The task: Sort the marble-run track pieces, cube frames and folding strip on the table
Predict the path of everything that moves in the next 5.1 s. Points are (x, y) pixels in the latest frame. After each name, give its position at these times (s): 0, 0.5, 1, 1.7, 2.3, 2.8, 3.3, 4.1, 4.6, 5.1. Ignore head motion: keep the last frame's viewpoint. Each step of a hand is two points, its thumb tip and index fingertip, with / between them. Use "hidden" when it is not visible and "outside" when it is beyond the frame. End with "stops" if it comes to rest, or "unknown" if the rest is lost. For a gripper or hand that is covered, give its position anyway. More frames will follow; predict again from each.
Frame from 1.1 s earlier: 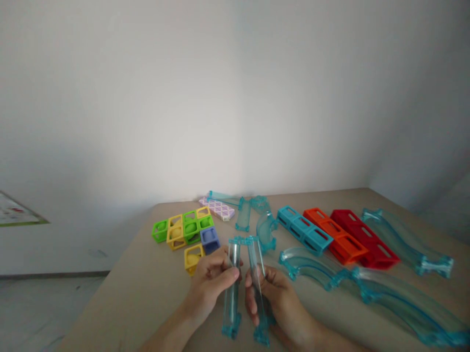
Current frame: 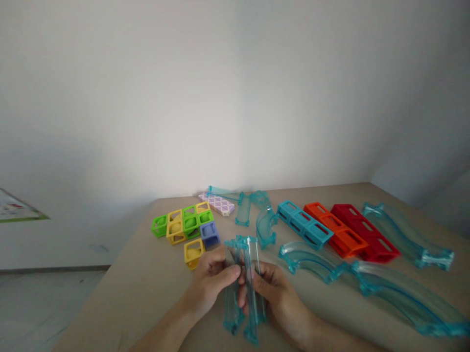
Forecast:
long clear teal straight track: (234, 286) (234, 290) (234, 292) (234, 293) (232, 296) (224, 286) (221, 266) (237, 275) (246, 288) (245, 273)
long clear teal straight track: (253, 287) (251, 289) (251, 290) (245, 293) (242, 296) (234, 279) (228, 259) (242, 272) (250, 283) (249, 268)
left hand: (242, 269)/(240, 282) (243, 269)/(241, 278) (241, 267)/(241, 268) (230, 283)/(237, 246) (228, 290)/(235, 256) (207, 242)/(220, 243) (194, 230)/(198, 220) (216, 241)/(226, 235) (235, 253)/(235, 240) (223, 251)/(225, 231)
right hand: (248, 269)/(241, 286) (246, 276)/(242, 285) (244, 277)/(246, 286) (246, 280)/(245, 298) (242, 287)/(246, 305) (245, 280)/(247, 297) (264, 286)/(253, 253) (253, 299)/(242, 282) (252, 310)/(245, 293) (257, 296)/(247, 281)

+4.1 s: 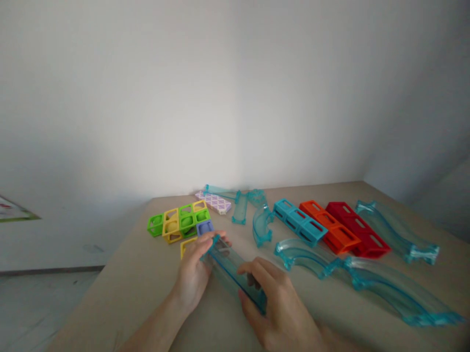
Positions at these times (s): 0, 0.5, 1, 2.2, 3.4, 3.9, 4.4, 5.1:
long clear teal straight track: (233, 273) (242, 285) (241, 270) (289, 186) (294, 195) stops
long clear teal straight track: (238, 269) (246, 280) (245, 265) (289, 180) (293, 190) stops
short clear teal straight track: (220, 192) (220, 192) (220, 192) (220, 192) (212, 190) (213, 216) (248, 219) (231, 233)
short clear teal straight track: (240, 208) (240, 208) (240, 208) (240, 208) (243, 212) (242, 279) (226, 265) (217, 251)
left hand: (212, 239)/(223, 233) (231, 251)/(232, 238) (219, 249)/(221, 229) (231, 270)/(247, 256) (243, 276)/(249, 269) (230, 247)/(238, 252) (238, 259)/(232, 254) (214, 235)/(211, 240)
right hand: (249, 296)/(239, 279) (248, 307)/(242, 289) (253, 292)/(243, 278) (292, 193)/(288, 190) (227, 196)/(231, 191) (228, 237)/(230, 246) (247, 245)/(236, 237) (237, 257)/(241, 246)

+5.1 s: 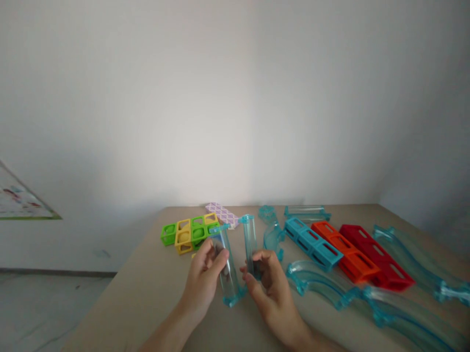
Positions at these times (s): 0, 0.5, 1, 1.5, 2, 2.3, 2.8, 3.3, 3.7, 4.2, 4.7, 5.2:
short clear teal straight track: (251, 248) (240, 256) (239, 264) (240, 274) (239, 275) (240, 277) (236, 277) (219, 261) (218, 255) (218, 254) (219, 254) (222, 258)
short clear teal straight track: (228, 266) (226, 267) (228, 272) (231, 277) (230, 277) (231, 280) (227, 284) (212, 271) (213, 265) (213, 265) (214, 264) (217, 268)
left hand: (228, 249)/(223, 254) (231, 253)/(226, 256) (226, 258)/(217, 245) (239, 285)/(231, 254) (238, 286)/(232, 257) (237, 286)/(234, 264) (225, 269)/(220, 254) (195, 237)/(195, 235) (191, 237)/(191, 233) (190, 237)/(190, 232) (190, 234)/(191, 231) (195, 235)/(194, 233)
right hand: (249, 274)/(253, 263) (244, 284)/(244, 275) (247, 288)/(246, 268) (239, 297)/(233, 279) (238, 298)/(229, 283) (237, 296)/(230, 282) (242, 302)/(230, 280) (236, 300)/(233, 264) (236, 290)/(238, 257) (236, 289)/(239, 257) (249, 274)/(242, 277) (246, 276)/(244, 285)

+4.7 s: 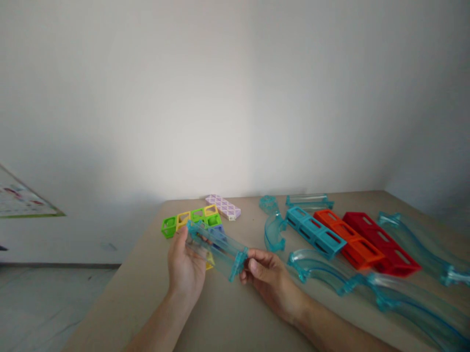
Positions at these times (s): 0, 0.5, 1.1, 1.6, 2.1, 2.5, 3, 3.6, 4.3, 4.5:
short clear teal straight track: (218, 245) (222, 249) (225, 258) (234, 260) (253, 239) (251, 241) (250, 233) (250, 242) (265, 229) (265, 229)
short clear teal straight track: (214, 255) (217, 259) (219, 267) (226, 265) (247, 241) (249, 245) (249, 238) (248, 246) (264, 232) (264, 232)
left hand: (188, 227)/(189, 223) (193, 227)/(192, 225) (195, 228)/(195, 228) (221, 240)/(223, 228) (246, 268)/(244, 239) (248, 269)/(249, 243) (247, 262)/(248, 246) (249, 265)/(247, 240) (252, 273)/(248, 244) (255, 281)/(250, 243)
right hand: (249, 265)/(243, 267) (247, 266)/(245, 274) (252, 260)/(244, 283) (244, 272)/(246, 290) (251, 251)/(257, 265) (250, 255)/(255, 268) (250, 261)/(256, 273) (254, 263)/(253, 268) (259, 203)/(262, 196) (260, 202)/(262, 197)

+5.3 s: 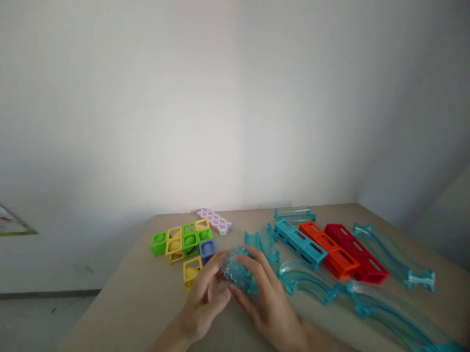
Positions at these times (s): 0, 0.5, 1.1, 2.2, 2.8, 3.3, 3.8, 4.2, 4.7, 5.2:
small clear teal elbow track, inner half: (230, 269) (232, 273) (219, 257) (232, 266) (233, 267) (235, 272) stops
left hand: (228, 286)/(229, 254) (234, 287)/(238, 288) (216, 268)/(223, 258) (229, 279)/(234, 283) (233, 282)/(238, 288) (235, 287)/(242, 289) stops
right hand: (239, 287)/(236, 261) (235, 301)/(245, 268) (247, 294)/(246, 262) (247, 292)/(251, 254) (248, 295)/(250, 257) (253, 292)/(251, 260) (258, 286)/(250, 259) (258, 284)/(249, 260) (260, 281)/(252, 259) (261, 280)/(251, 259)

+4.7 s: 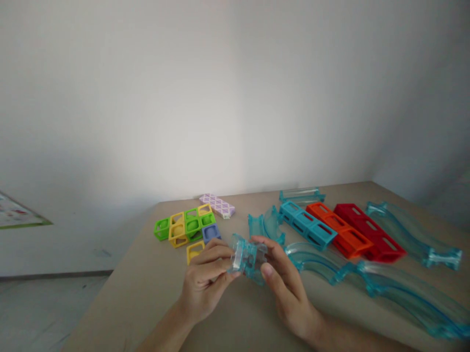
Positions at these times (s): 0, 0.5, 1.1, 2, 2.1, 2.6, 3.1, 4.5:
clear teal elbow track, outer half: (255, 260) (255, 260) (252, 260) (262, 265) (262, 268) (251, 270) (246, 265) (241, 274)
small clear teal elbow track, inner half: (238, 256) (238, 258) (237, 256) (234, 246) (230, 245) (227, 240) (230, 264) (232, 276)
left hand: (239, 270)/(248, 273) (240, 272)/(248, 274) (239, 271)/(245, 274) (223, 254)/(224, 248) (223, 254)/(224, 251) (224, 248)/(228, 245) (228, 251)/(233, 263) (227, 285)/(243, 272)
right hand: (265, 265)/(256, 242) (265, 263)/(255, 242) (262, 268)/(255, 244) (262, 281)/(260, 253) (261, 287)/(261, 265) (254, 290)/(247, 285) (250, 287)/(242, 278) (252, 285)/(249, 265)

